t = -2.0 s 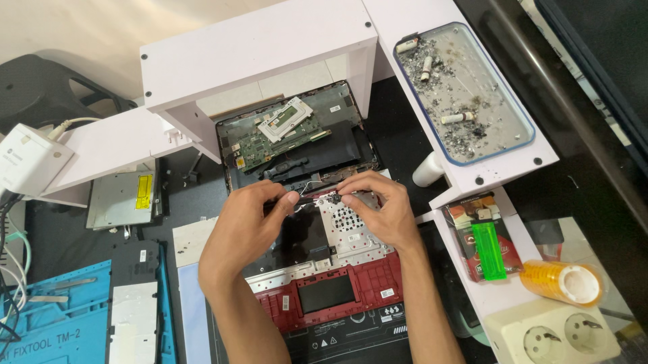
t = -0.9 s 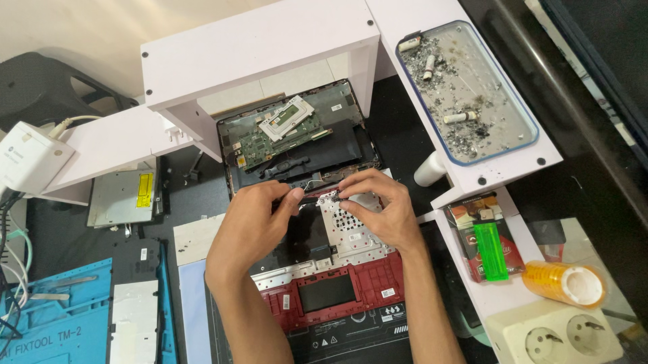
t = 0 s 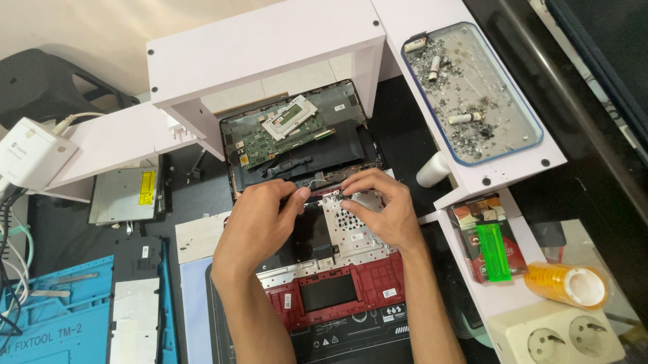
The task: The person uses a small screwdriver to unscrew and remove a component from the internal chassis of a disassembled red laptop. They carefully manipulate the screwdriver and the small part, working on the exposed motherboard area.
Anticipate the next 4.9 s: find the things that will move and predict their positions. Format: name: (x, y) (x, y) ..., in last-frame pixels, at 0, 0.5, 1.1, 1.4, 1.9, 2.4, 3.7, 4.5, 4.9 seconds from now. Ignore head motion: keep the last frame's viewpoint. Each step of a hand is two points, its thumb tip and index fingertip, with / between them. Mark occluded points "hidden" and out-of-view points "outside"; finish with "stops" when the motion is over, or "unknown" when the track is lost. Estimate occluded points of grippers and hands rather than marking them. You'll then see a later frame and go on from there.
small black-handled screwdriver: (309, 198) (310, 198) (291, 190) (296, 189) (298, 187) (313, 195) (348, 179) (378, 157) hidden
left hand: (305, 190)/(296, 207) (307, 189)/(297, 205) (277, 187)/(269, 188) (285, 186)/(276, 187) (292, 184)/(285, 179) (310, 188)/(300, 189) (344, 188)/(344, 185) (357, 191)/(365, 173) (366, 186)/(376, 167)
right hand: (342, 206)/(347, 195) (342, 205)/(348, 197) (365, 178)/(363, 173) (363, 180)/(362, 173) (364, 181)/(363, 175) (386, 172)/(373, 158) (388, 167)/(374, 161) stops

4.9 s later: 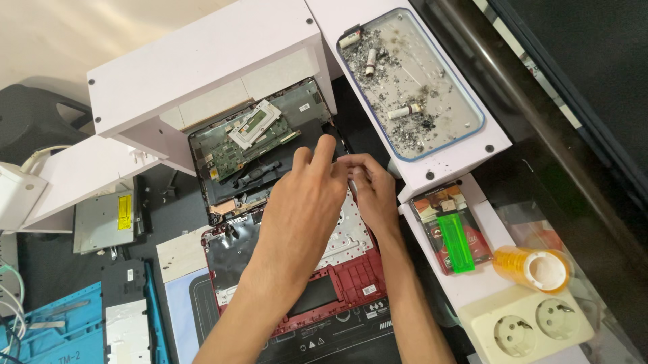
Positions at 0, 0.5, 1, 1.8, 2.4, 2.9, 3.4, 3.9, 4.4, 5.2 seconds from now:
small black-handled screwdriver: hidden hidden hidden hidden (271, 198) (261, 201) (246, 206) (246, 209) (243, 214) (244, 216)
left hand: (319, 195)/(327, 175) (306, 190)/(305, 177) (307, 190)/(308, 183) (314, 195)/(315, 189) (256, 193)/(250, 198) (242, 199)/(238, 212) (214, 206)/(213, 223) (224, 213)/(222, 217) (219, 212)/(216, 227) (223, 213)/(218, 230)
right hand: (357, 167)/(343, 162) (356, 168)/(343, 162) (354, 168)/(342, 162) (356, 167)/(342, 163) (338, 183)/(329, 183) (327, 201)/(323, 193) (303, 199)/(306, 188) (304, 194)/(307, 183) (306, 202)/(307, 191) (307, 206)/(304, 198)

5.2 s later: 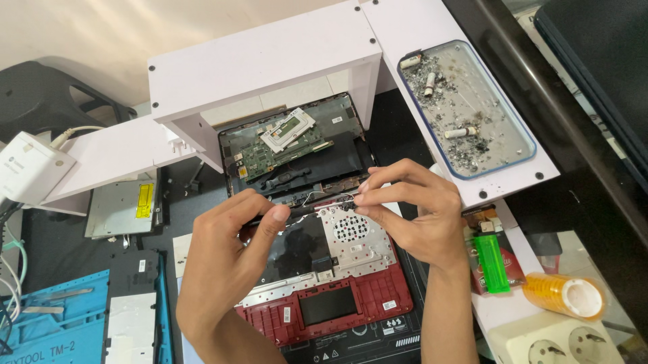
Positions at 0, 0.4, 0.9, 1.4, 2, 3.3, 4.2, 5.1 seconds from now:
small black-handled screwdriver: (302, 210) (301, 209) (288, 206) (277, 207) (283, 208) (311, 202) (353, 180) (371, 182)
left hand: (285, 206)/(272, 222) (288, 206)/(276, 218) (274, 205)/(265, 205) (247, 212)/(245, 210) (264, 218)/(255, 206) (309, 198)/(299, 196) (375, 180)/(363, 176) (385, 183)/(380, 158)
right hand: (359, 208)/(363, 199) (360, 201)/(362, 194) (364, 192)/(365, 184) (361, 187)/(366, 177) (355, 191)/(357, 185) (388, 175)/(374, 162) (391, 184)/(383, 175) (386, 182)/(382, 174)

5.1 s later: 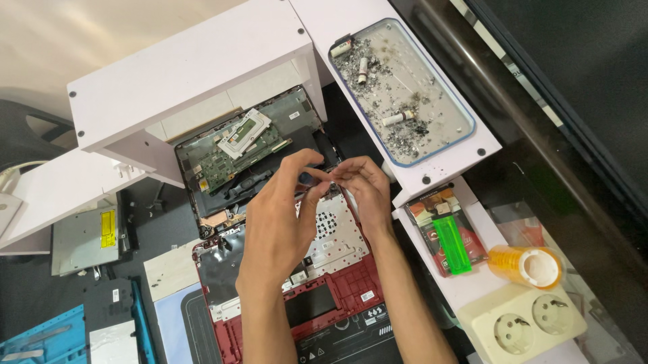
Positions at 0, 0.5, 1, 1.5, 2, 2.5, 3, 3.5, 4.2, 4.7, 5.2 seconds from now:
left hand: (326, 183)/(315, 158) (313, 174)/(309, 142) (326, 180)/(325, 152) (317, 185)/(309, 150) (312, 180)/(301, 148) (330, 175)/(316, 156) (318, 175)/(312, 141) (318, 188)/(316, 147) (305, 174)/(290, 190) (313, 184)/(297, 180) (319, 186)/(329, 165)

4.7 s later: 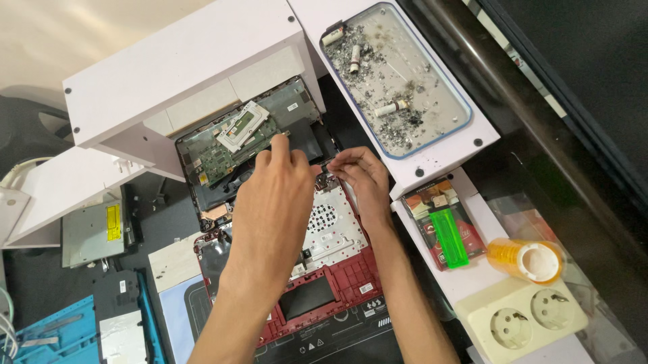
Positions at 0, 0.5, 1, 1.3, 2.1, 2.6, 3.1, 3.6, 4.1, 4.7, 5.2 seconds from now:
small black-handled screwdriver: hidden hidden (265, 182) (255, 188) (261, 198) (259, 199) (266, 198) (269, 199) (270, 197) (271, 197) (249, 205)
left hand: (307, 177)/(290, 174) (312, 179)/(322, 157) (255, 171)/(244, 179) (230, 183)/(226, 190) (244, 192)/(239, 202) (243, 189)/(240, 214) (247, 190)/(247, 213) (251, 190)/(252, 215) (257, 192)/(253, 208) (259, 192)/(253, 208) (225, 201)/(217, 210)
right hand: (348, 165)/(340, 160) (347, 166)/(341, 157) (344, 169)/(334, 156) (326, 173)/(322, 164) (312, 184)/(310, 182) (313, 186)/(306, 178) (310, 195)/(307, 177) (308, 198)/(308, 187) (308, 195)/(307, 185) (312, 190)/(310, 183) (328, 176)/(326, 169)

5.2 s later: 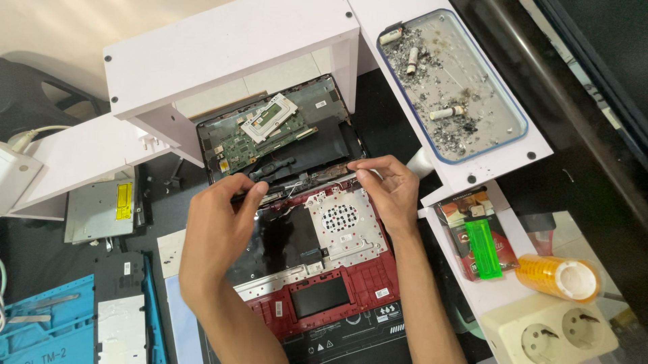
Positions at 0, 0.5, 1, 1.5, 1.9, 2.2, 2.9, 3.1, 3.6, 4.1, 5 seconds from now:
small black-handled screwdriver: (281, 192) (279, 190) (278, 189) (279, 189) (288, 187) (311, 182) (321, 177) (321, 172) hidden hidden hidden
left hand: (263, 184)/(252, 193) (252, 179)/(244, 199) (252, 179)/(244, 198) (264, 187)/(251, 187) (280, 180)/(267, 179) (309, 175)/(297, 173) (334, 177)/(318, 167) (328, 174)/(310, 183) (337, 184)/(351, 157) (355, 175)/(363, 157) (360, 170)/(359, 161)
right hand: (360, 173)/(359, 165) (354, 178)/(358, 170) (348, 183)/(353, 174) (344, 186)/(348, 178) (373, 159)/(361, 153) (401, 150)/(370, 150) stops

